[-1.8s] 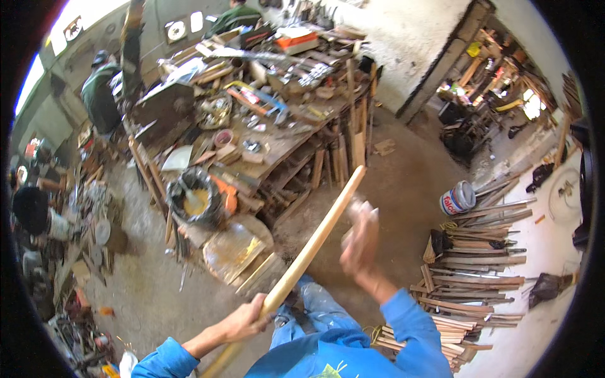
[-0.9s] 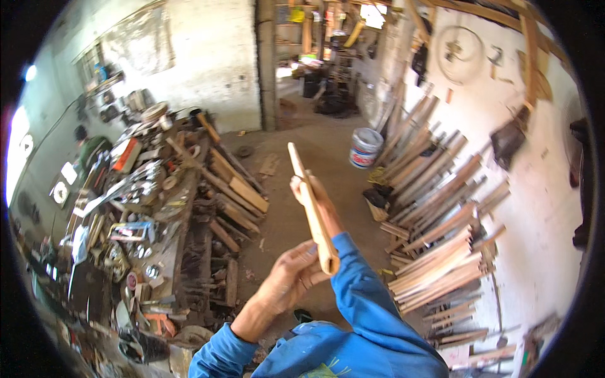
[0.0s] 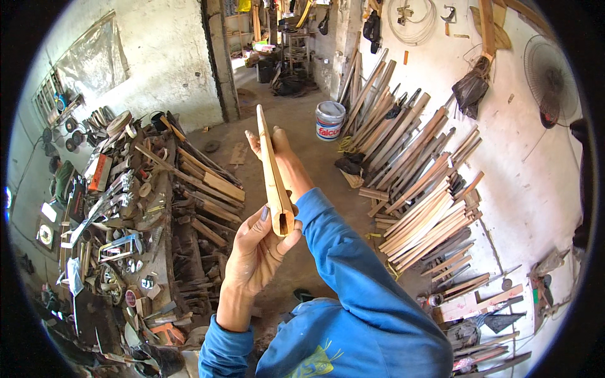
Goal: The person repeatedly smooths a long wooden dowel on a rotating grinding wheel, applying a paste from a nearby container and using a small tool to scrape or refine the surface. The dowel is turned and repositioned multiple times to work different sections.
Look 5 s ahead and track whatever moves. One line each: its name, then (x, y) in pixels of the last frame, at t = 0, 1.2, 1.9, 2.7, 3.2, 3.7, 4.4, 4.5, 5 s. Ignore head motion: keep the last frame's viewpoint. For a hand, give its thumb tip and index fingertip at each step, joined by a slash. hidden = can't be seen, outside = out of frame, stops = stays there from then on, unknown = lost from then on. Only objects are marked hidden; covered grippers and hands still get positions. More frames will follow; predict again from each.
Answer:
long wooden dowel: (272, 176) (278, 169) (273, 167) (194, 311) (196, 312) (200, 307) (202, 313) stops
left hand: (260, 210)/(286, 203) (269, 203)/(302, 184) (263, 201)/(296, 197) outside outside outside outside outside outside
right hand: (274, 126)/(254, 131) (259, 112)/(259, 118) (254, 105)/(250, 115) (182, 267)/(184, 268) (185, 275)/(188, 273) (192, 279)/(197, 277) stops

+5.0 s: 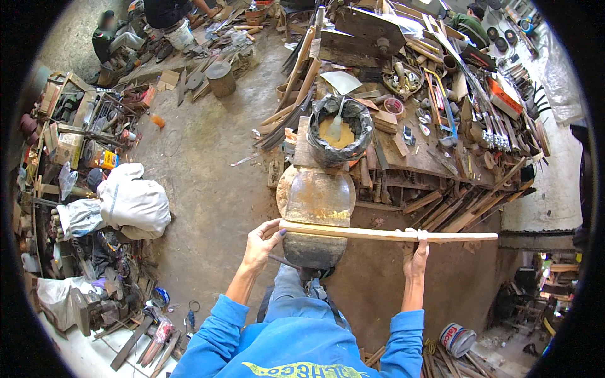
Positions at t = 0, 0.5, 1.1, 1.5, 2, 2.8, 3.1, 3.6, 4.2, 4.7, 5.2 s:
long wooden dowel: (388, 235) (390, 237) (388, 235) (389, 234) (386, 233) (384, 237) (389, 240) (384, 239) (386, 246) (382, 246) (386, 239)
metal vise handle: (284, 261) (284, 261) (272, 256) (257, 270) (343, 278) (321, 270) (323, 275) (338, 264) stops
left hand: (283, 232)/(282, 220) (281, 225)/(281, 220) (245, 244)/(267, 252) (205, 266)/(233, 272) (371, 295)/(389, 282) (326, 297)/(333, 288) (306, 277)/(309, 278) (277, 228)/(281, 225) (279, 227)/(281, 224) (279, 229)/(278, 223) (272, 223)/(274, 220)

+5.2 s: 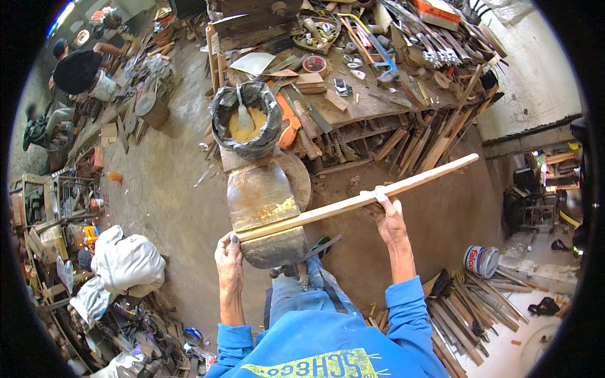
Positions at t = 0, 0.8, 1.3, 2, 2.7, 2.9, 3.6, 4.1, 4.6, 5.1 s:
metal vise handle: (312, 254) (294, 268) hidden hidden hidden hidden hidden hidden hidden hidden
left hand: (231, 237)/(235, 232) (296, 247)/(307, 244) (276, 249)/(280, 249) (240, 254)/(236, 238) (150, 313)/(146, 302) outside unknown
right hand: (380, 193)/(377, 188) (384, 190)/(378, 190) (354, 205)/(355, 213) (259, 131)/(257, 126) (341, 217)/(341, 211) (335, 217)/(335, 211) (301, 226)/(301, 220) (240, 242)/(243, 239) (324, 218)/(326, 213) (288, 226)/(290, 223)

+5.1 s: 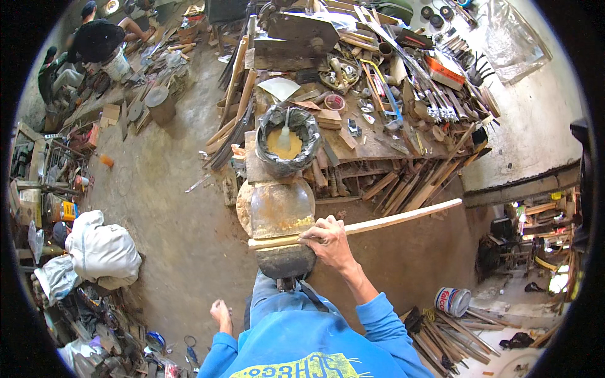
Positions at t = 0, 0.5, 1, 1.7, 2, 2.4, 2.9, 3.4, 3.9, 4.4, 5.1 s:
white glue bottle with nozzle: (285, 137) (285, 137) (285, 137) (285, 137) (285, 137) (285, 137) (289, 131) (294, 216) (271, 281) stops
cigarette: hidden hidden hidden (204, 302) (194, 287) (179, 251) (177, 259) (191, 228) (197, 233) (187, 243) (186, 243)
left hand: (222, 300)/(221, 299) (216, 296)/(214, 295) (215, 295)/(212, 293) (206, 297)/(205, 300) (196, 282)/(194, 286) (180, 248)/(177, 252) (179, 260)/(176, 262) (191, 233)/(187, 232) (196, 236)/(193, 228) (186, 246)/(184, 240) (186, 246)/(184, 239)
right hand: (301, 240)/(303, 238) (274, 256)/(274, 242) (255, 271)/(262, 242) (353, 240)/(374, 221) (303, 255)/(327, 232) (220, 270)/(229, 247) (290, 139)/(299, 137) (306, 220)/(312, 208) (265, 287)/(277, 278) stops

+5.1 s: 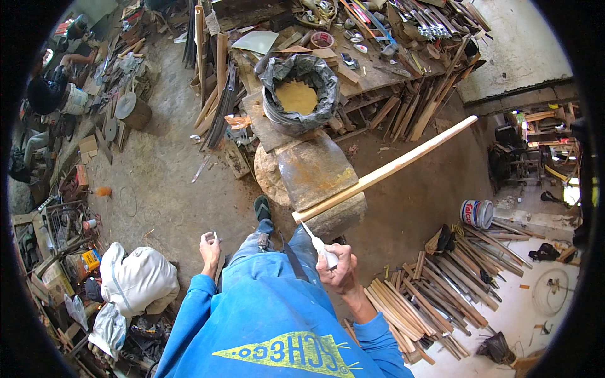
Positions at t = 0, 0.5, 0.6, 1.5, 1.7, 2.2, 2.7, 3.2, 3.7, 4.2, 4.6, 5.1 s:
white glue bottle with nozzle: (324, 252) (325, 252) (322, 254) (335, 246) (345, 239) (363, 227) (353, 234) (362, 229) (368, 224) (394, 210) (403, 202) (396, 205)
left hand: (217, 239)/(211, 233) (216, 243)/(209, 238) (215, 243)/(208, 240) stops
right hand: (319, 257)/(329, 247) (317, 257)/(328, 249) (318, 258)/(328, 250) (328, 252)/(339, 244) (339, 245)/(351, 238) (355, 232)/(367, 227) (351, 235)/(361, 230) (354, 233)/(365, 227) (361, 229)/(372, 223) (388, 212)/(397, 210) (396, 204)/(405, 203) (391, 205)/(399, 204)

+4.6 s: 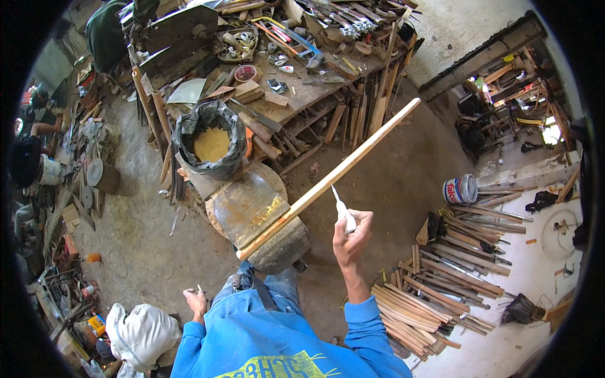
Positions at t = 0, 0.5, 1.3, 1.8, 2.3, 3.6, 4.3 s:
white glue bottle with nozzle: (345, 215) (337, 220) (315, 242) (370, 205) (352, 210) hidden (213, 135)
cigarette: (199, 288) (199, 289) (200, 289) (199, 291) (201, 288) (209, 289) (213, 295)
left hand: (199, 287)/(192, 290) (198, 287)/(191, 291) (199, 286)/(192, 291) (197, 288)/(191, 292) (200, 285)/(193, 289) (207, 287)/(201, 291) (212, 293)/(205, 297)
right hand: (340, 218)/(351, 214) (334, 220)/(344, 217) (310, 245)/(322, 238) (368, 207)/(377, 206) (350, 213)/(358, 207) (217, 136)/(213, 136) (290, 223)/(287, 217)

